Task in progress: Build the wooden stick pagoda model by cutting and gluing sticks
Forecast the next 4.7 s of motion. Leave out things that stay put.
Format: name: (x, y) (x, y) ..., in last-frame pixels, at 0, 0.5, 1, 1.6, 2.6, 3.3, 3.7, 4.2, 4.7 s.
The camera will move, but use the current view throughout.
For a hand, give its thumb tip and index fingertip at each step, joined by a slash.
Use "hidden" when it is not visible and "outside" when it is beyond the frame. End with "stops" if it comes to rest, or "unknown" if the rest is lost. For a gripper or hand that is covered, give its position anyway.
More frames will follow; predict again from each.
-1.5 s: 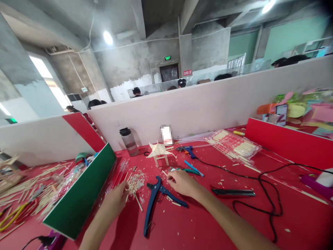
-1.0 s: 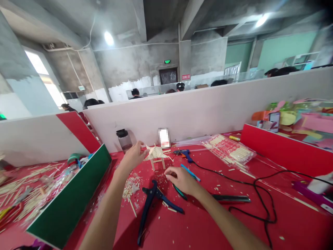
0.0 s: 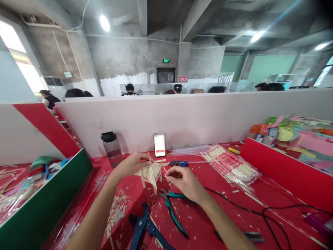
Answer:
wooden stick pagoda model: (151, 174) (154, 169) (157, 167) (157, 165) (154, 166) (155, 165) (155, 164) (155, 163) (152, 164)
short wooden stick piece: (165, 173) (158, 174) (159, 178) (160, 180) (155, 177) stops
left hand: (164, 159)/(164, 163) (163, 158)/(165, 160) (161, 160)/(165, 162) (161, 161)/(165, 162) (161, 160)/(164, 160) (161, 171)/(166, 159) (160, 171)/(166, 159) (158, 164)/(165, 159) (158, 166)/(164, 159)
right hand: (177, 175)/(176, 175) (167, 172)/(166, 173) (166, 174)/(165, 177) (166, 177)/(166, 179) (165, 176)/(164, 177) stops

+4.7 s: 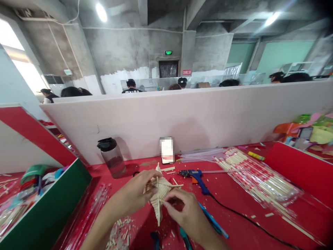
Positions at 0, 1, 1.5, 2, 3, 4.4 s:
wooden stick pagoda model: (160, 191) (157, 196) (159, 198) (159, 198) (161, 194) (154, 185)
blue hot glue gun: (195, 176) (195, 176) (195, 176) (195, 176) (195, 176) (197, 169)
short wooden stick piece: (162, 201) (162, 202) (166, 198) (170, 192) hidden hidden
left hand: (166, 186)/(174, 176) (167, 186)/(172, 178) (160, 177)/(164, 171) (177, 189)/(180, 192) (170, 184)/(168, 187) (163, 173)/(162, 176)
right hand: (176, 200)/(174, 203) (175, 199)/(174, 203) (179, 196)/(177, 198) (185, 195)/(184, 196) (186, 183)/(184, 184) (212, 174)/(211, 176)

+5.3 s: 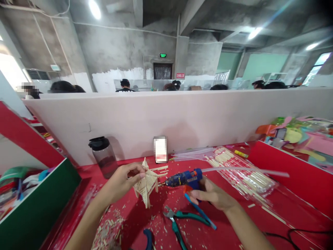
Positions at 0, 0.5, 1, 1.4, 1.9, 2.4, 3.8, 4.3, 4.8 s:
blue hot glue gun: (187, 180) (175, 184) (175, 184) (174, 185) (176, 184) (174, 185) (178, 184) (178, 184) (176, 186)
right hand: (201, 189)/(197, 186) (182, 183)/(185, 195) (182, 183)/(187, 197) (181, 184)/(187, 196) (183, 184)/(184, 192) (181, 185)/(180, 193) (185, 183)/(185, 192) (185, 183)/(186, 192) (183, 186)/(180, 191)

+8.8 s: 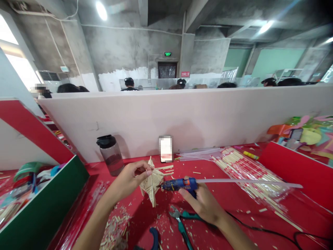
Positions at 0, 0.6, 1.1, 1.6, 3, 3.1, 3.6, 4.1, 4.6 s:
right hand: (190, 185)/(188, 190) (191, 184)/(191, 190) (189, 186)/(187, 190) (187, 187)/(187, 193) (188, 185)/(186, 192) (187, 185)/(187, 193) (188, 185)/(187, 194) (190, 183)/(192, 194) (194, 182)/(201, 193)

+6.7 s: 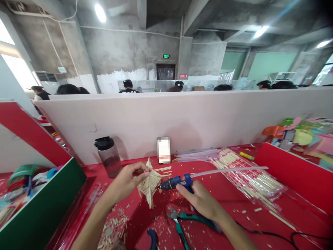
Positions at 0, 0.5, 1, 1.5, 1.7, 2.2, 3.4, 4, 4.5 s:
blue hot glue gun: (179, 183) (177, 186) (195, 186) (202, 170) (198, 173) (199, 177) stops
right hand: (187, 182)/(195, 195) (184, 186)/(189, 198) (208, 198)/(204, 196) (212, 179)/(213, 180) (211, 177)/(212, 180) (171, 185)/(173, 191) (163, 191)/(166, 193) (178, 188)/(176, 197) (178, 189)/(183, 194)

